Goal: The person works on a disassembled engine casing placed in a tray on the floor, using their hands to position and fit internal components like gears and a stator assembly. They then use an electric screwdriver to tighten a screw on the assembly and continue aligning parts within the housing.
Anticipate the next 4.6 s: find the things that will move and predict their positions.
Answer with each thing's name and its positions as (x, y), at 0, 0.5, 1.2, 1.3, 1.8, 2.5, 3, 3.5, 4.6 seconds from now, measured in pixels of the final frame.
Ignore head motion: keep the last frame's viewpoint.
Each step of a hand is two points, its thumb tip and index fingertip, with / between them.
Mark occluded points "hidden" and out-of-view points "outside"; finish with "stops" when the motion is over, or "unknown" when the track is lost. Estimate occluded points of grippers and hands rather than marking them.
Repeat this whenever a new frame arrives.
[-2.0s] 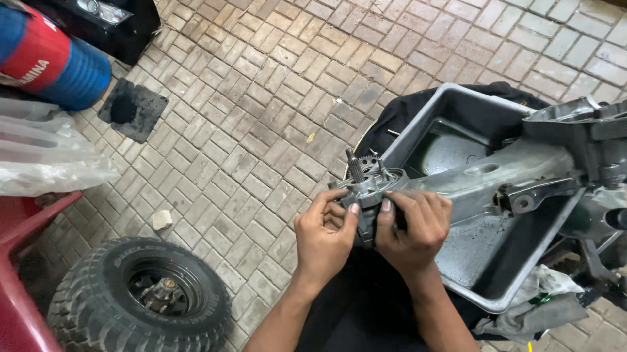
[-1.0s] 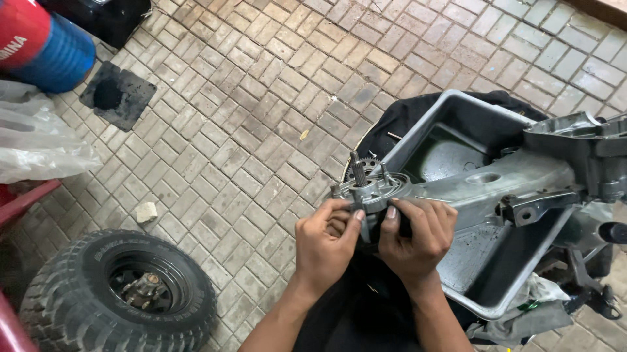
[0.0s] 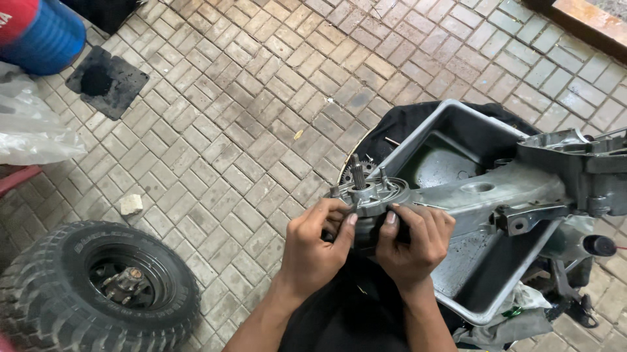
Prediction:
grey metal engine casing: (477, 198) (478, 198) (475, 198) (475, 198) (474, 198) (470, 198) (469, 197) (470, 198) (461, 201)
left hand: (354, 217)/(350, 212) (362, 221)/(357, 225) (362, 219)/(358, 223) (362, 216)/(358, 221) (363, 222)/(360, 224) (366, 223)/(362, 228) (366, 239)/(364, 238) (366, 238)/(363, 238) (334, 218)/(341, 213)

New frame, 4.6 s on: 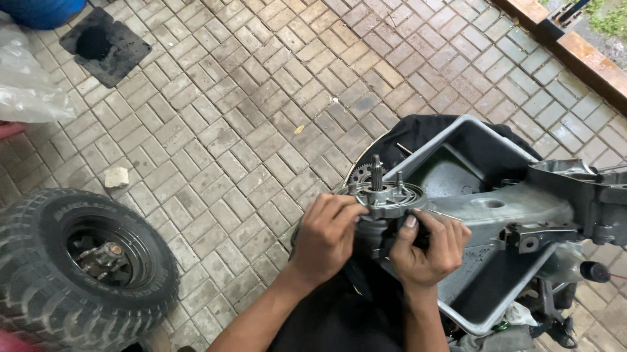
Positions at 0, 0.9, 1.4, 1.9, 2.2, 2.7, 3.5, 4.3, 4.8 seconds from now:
grey metal engine casing: (488, 212) (471, 216) stops
left hand: (358, 214)/(365, 210) (340, 213)/(352, 213) (342, 222)/(350, 223) (360, 216)/(372, 215) (360, 221)/(369, 219) (347, 221)/(361, 217) (340, 221)/(353, 217) (354, 221)/(366, 215) (358, 222)/(371, 218)

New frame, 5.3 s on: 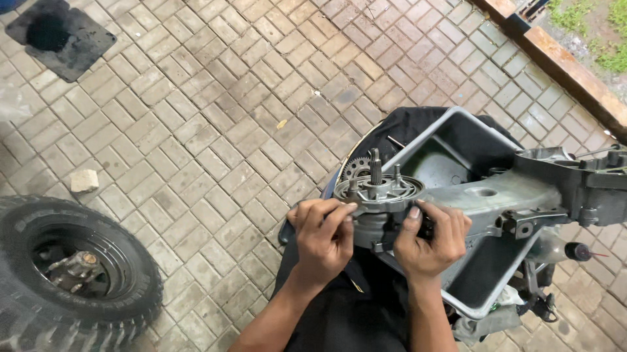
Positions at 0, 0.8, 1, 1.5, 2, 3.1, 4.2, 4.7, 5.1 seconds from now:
grey metal engine casing: (481, 202) (476, 203) (476, 202) (475, 203) (469, 203) (474, 201) (480, 196) (481, 191) (482, 190)
dark scouring pad: hidden hidden hidden hidden hidden hidden (344, 224) (382, 223) (387, 222)
left hand: (348, 211)/(357, 204) (338, 216)/(347, 213) (345, 217)/(356, 213) (336, 207)/(350, 206) (354, 217)/(366, 213) (364, 212)/(379, 208) (341, 227)/(345, 220) (376, 241)/(388, 230) (380, 232)/(394, 223)
right hand: (416, 206)/(417, 205) (414, 206)/(416, 204) (415, 206)/(417, 203) (414, 205)/(416, 202) (412, 205)/(416, 203) (417, 205)/(417, 203) (435, 218)/(432, 214) stops

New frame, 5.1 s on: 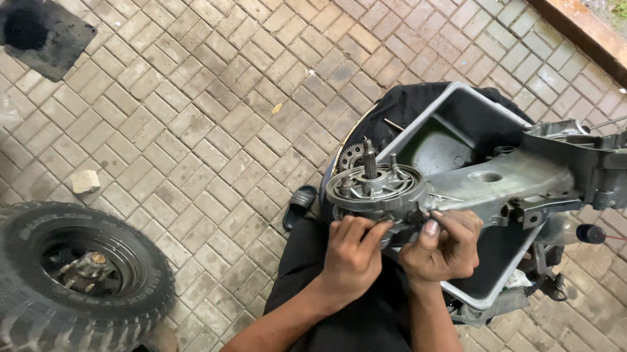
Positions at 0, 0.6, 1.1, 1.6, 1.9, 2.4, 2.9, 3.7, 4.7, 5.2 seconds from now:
grey metal engine casing: (485, 188) (486, 187) (486, 185) (483, 185) (484, 187) (485, 185) (485, 189) (490, 200) (476, 188) (479, 191)
dark scouring pad: (384, 222) (390, 220) (351, 220) (380, 221) (369, 222) (383, 217) (368, 218) hidden hidden hidden
left hand: (377, 233)/(391, 224) (392, 242)/(392, 215) (377, 244)/(364, 225) (387, 236)/(389, 225) (373, 235)/(374, 228) (386, 226)/(388, 222) (377, 230)/(381, 224) (360, 247)/(359, 242) (377, 245)/(383, 241) (373, 242)/(375, 240)
right hand: (437, 223)/(433, 218) (436, 222)/(433, 216) (433, 220)/(431, 216) (433, 216)/(430, 213) (432, 219)/(429, 213) (433, 216)/(429, 211) (442, 228)/(440, 221) (455, 246)/(445, 234) (445, 238)/(435, 227) (445, 239)/(435, 229)

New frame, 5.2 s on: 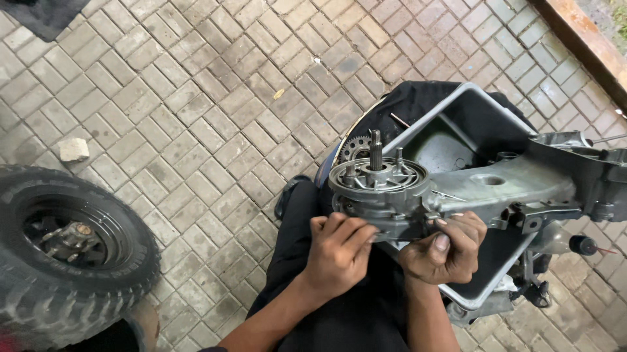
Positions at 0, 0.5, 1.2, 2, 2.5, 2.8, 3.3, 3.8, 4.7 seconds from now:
green squeeze bottle with red nozzle: (555, 240) (555, 240) (555, 240) (523, 320) (479, 292) (467, 286) (463, 278) (469, 279) (481, 285)
dark scouring pad: hidden hidden hidden (359, 217) (359, 220) (359, 224) (354, 217) (348, 208) (346, 222)
left hand: (373, 234)/(375, 232) (387, 274)/(396, 267) (373, 196)/(373, 159) (371, 255)/(371, 232) (370, 253)/(370, 231) (367, 250)/(370, 232) (366, 247)/(366, 224) (359, 235)/(362, 212) (355, 246)/(356, 226)
right hand: (448, 237)/(438, 227) (458, 245)/(445, 231) (617, 318)/outside outside/(543, 288) (481, 327)/(514, 272) (474, 317)/(503, 267) (478, 317)/(495, 267) (483, 316)/(506, 253) (489, 326)/(520, 265)

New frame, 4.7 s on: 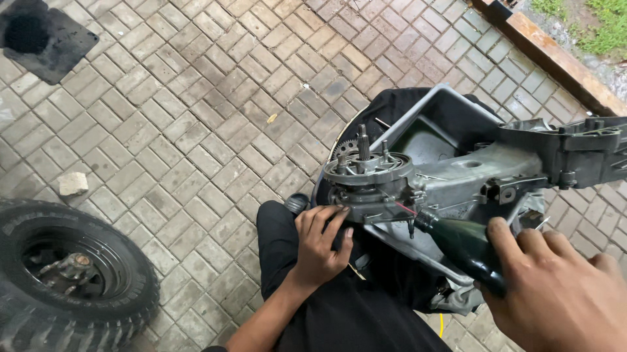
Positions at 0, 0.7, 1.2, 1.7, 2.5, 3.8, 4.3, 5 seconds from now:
green squeeze bottle with red nozzle: (464, 248) (472, 271) (584, 270) (538, 227) (545, 213) stops
dark scouring pad: (339, 207) (365, 200) (362, 201) (370, 204) (337, 238) (391, 202) (374, 195) (387, 190)
left hand: (349, 229)/(349, 211) (381, 226)/(381, 197) (376, 226)/(376, 199) (370, 229)/(367, 207) (355, 275)/(352, 269) (389, 217)/(384, 198) (368, 205)/(380, 198) (379, 192)/(373, 203)
right hand: (477, 287)/(496, 228) (468, 314)/(493, 246) (545, 268)/(610, 258) (507, 220)/(541, 222) (566, 282)/(582, 282) (424, 224)/(424, 219) stops

